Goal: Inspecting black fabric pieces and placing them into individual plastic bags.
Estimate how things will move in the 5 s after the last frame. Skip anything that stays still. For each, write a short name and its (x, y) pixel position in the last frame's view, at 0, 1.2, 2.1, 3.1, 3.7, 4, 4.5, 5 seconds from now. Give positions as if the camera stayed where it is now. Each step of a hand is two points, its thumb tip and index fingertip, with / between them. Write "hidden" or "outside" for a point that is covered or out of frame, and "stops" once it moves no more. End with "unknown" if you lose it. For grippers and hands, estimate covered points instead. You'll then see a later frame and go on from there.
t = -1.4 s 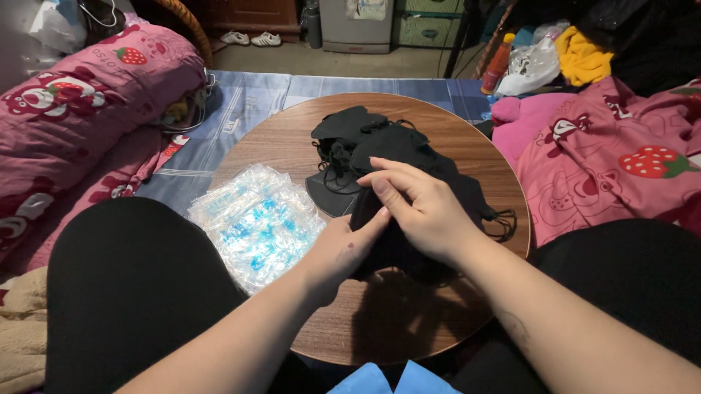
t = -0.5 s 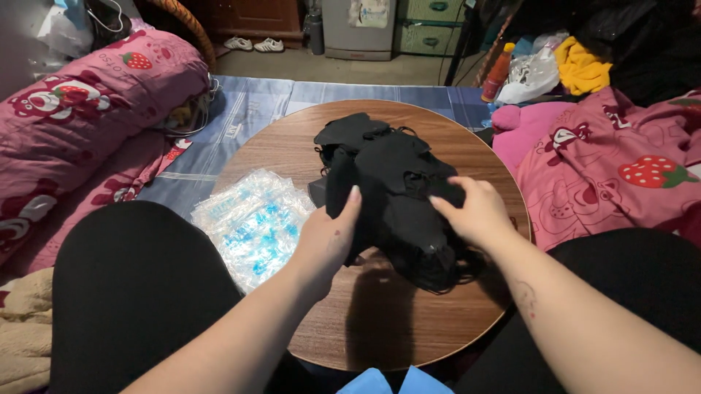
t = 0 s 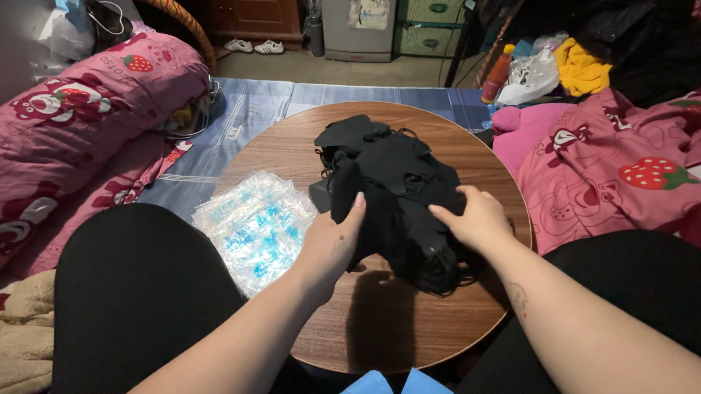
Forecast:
stack of black fabric masks: (359, 210) (356, 212) (378, 220) (376, 211) (382, 220) (379, 214) (377, 210) (385, 221)
black fabric mask: (442, 197) (397, 201) (389, 218) (380, 209) (388, 219) (386, 212) (384, 208) (391, 220)
left hand: (363, 185)/(363, 218) (368, 174)/(375, 211) (403, 201)/(394, 222) (374, 186)/(387, 215) (392, 191)/(396, 226) (379, 184)/(384, 214) (374, 184)/(382, 209) (398, 196)/(399, 226)
right hand: (435, 208)/(461, 189) (418, 175)/(422, 159) (398, 180)/(397, 166) (394, 210)/(409, 227) (399, 191)/(391, 176) (401, 188)/(396, 181) (409, 185)/(417, 215) (397, 186)/(393, 168)

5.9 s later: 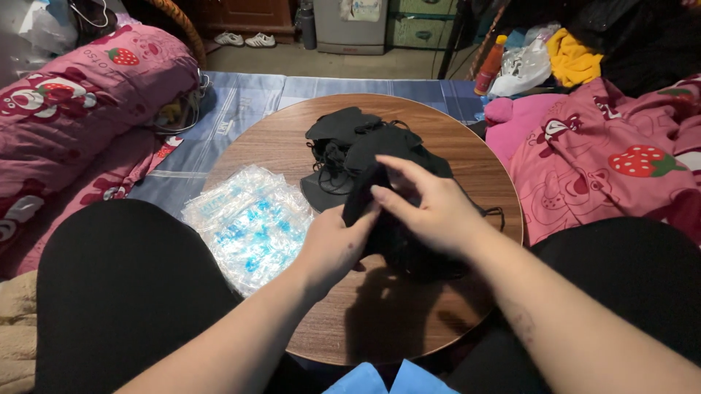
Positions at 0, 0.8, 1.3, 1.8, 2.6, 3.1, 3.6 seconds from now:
stack of black fabric masks: (375, 214) (346, 194) (347, 199) (361, 214) (378, 215) (385, 234) (367, 207)
black fabric mask: hidden (425, 221) (450, 162) (389, 205) (384, 213) hidden hidden
left hand: (383, 204)/(378, 230) (346, 168)/(351, 201) (349, 169)/(353, 202) (355, 161)/(380, 211) (395, 196)/(391, 220) (400, 218)/(391, 241) (372, 182)/(373, 223)
right hand: (375, 192)/(376, 158) (421, 227)/(436, 198) (475, 129)/(475, 137) (398, 173)/(398, 157) (396, 179)/(394, 169) (374, 194)/(367, 177) (390, 212)/(389, 170)

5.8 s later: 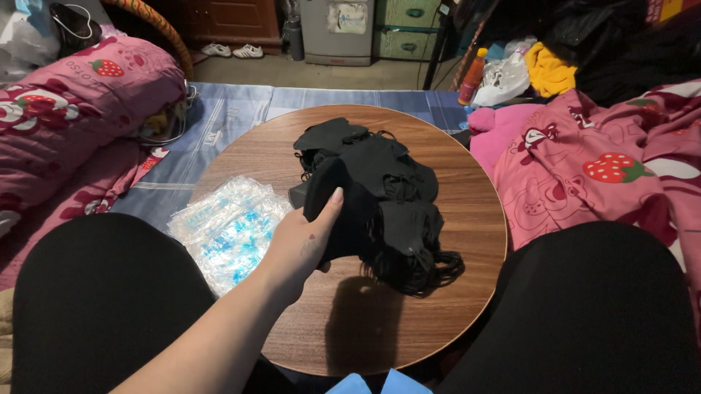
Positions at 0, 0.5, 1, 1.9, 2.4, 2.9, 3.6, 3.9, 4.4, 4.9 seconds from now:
stack of black fabric masks: (340, 210) (358, 218) (368, 241) (384, 239) (368, 261) (369, 250) (422, 201) (437, 194) (419, 198) (396, 222)
clear plastic bag with blue print: hidden hidden (242, 241) (249, 237) (304, 256) (327, 212) (365, 210) (370, 205) (364, 195) (337, 176)
clear plastic bag with blue print: hidden hidden hidden hidden (300, 275) (322, 231) (333, 271) (277, 258) (273, 263) (273, 263)
left hand: (339, 190)/(341, 229) (362, 195)/(362, 238) (345, 193)/(358, 251) (286, 273)/(289, 275) (313, 248)/(305, 249) (357, 235)/(362, 215) (324, 223)/(307, 209) (258, 232)/(257, 236) (309, 181)/(340, 236) (259, 160)/(285, 160)

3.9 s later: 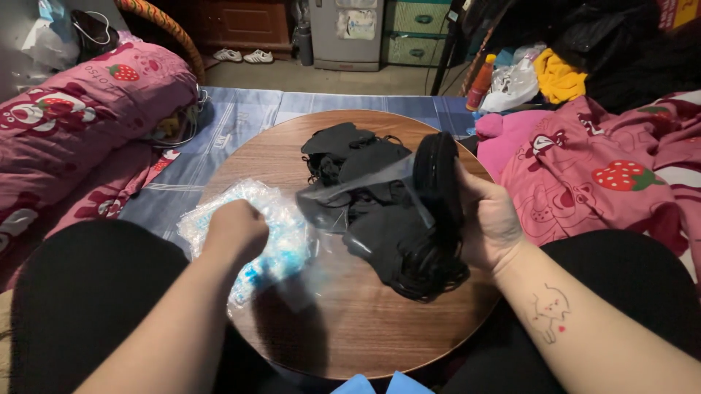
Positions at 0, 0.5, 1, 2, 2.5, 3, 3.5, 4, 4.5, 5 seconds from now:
stack of black fabric masks: (438, 195) (421, 199) (398, 222) (380, 258) (384, 259) (387, 260) (401, 252) (404, 260) (406, 244) (422, 237)
clear plastic bag with blue print: (370, 202) (365, 193) (339, 175) (350, 179) (350, 200) (346, 191) (361, 185) (369, 207) (370, 206) (400, 197)
left hand: (262, 230)/(262, 234) (312, 179)/(343, 235) (264, 158)/(290, 159) (353, 212)/(359, 183) (352, 218)/(362, 204) (360, 220)/(367, 192) (395, 240)/(403, 212) (405, 248)/(410, 212) (424, 260)/(432, 229) (447, 273)/(438, 213)
right hand: (450, 159)/(422, 161) (438, 166)/(414, 164) (407, 198)/(401, 196) (372, 229)/(371, 205) (379, 243)/(361, 207) (378, 229)/(377, 221) (404, 199)/(406, 202) (390, 253)/(372, 216) (404, 225)/(401, 199) (414, 195)/(413, 184)

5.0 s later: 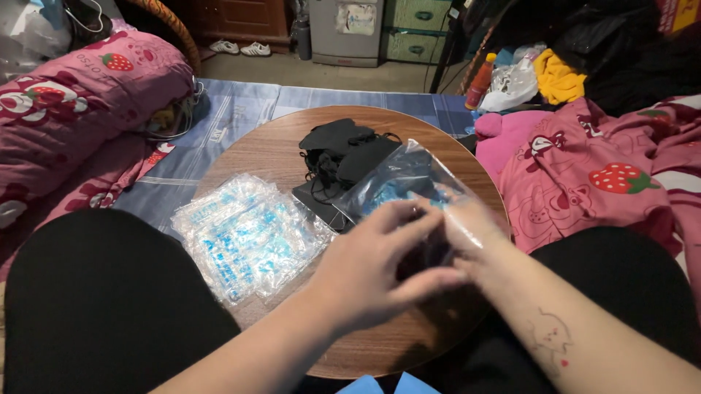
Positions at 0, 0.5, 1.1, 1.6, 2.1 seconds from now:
stack of black fabric masks: (422, 239) (394, 247) (346, 183) (393, 194) (367, 209)
clear plastic bag with blue print: (403, 199) (397, 233) (349, 180) (389, 180) (362, 195)
left hand: (450, 278)/(441, 215) (365, 196)/(359, 215) (306, 176)/(321, 181) (365, 197)/(356, 199) (364, 189)/(366, 199)
right hand: (415, 196)/(414, 184) (382, 239)/(384, 212) (468, 161)/(423, 189) (398, 201)/(398, 188) (383, 236)/(380, 212)

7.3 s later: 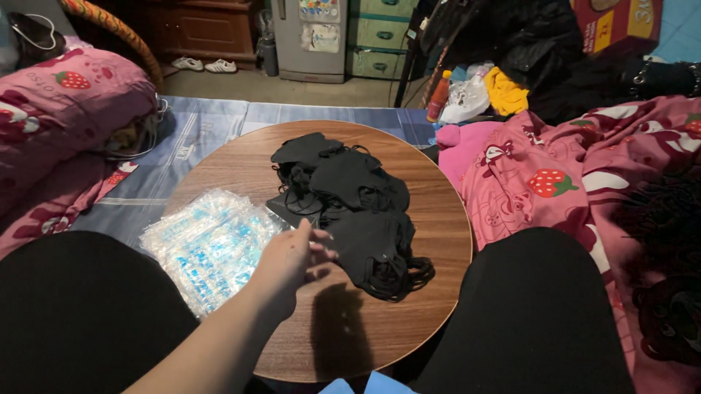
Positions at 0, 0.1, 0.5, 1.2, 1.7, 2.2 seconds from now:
bunch of black fabric masks with ear loops: hidden (579, 164) (357, 213) (349, 221) (352, 243) (352, 243)
black fabric mask: hidden hidden hidden (354, 214) (338, 210) (333, 206)
left hand: (304, 216)/(329, 239) (286, 216)/(310, 230) (288, 228)/(301, 232) (309, 238)/(316, 242) (305, 195)/(331, 223) (328, 202)/(348, 220)

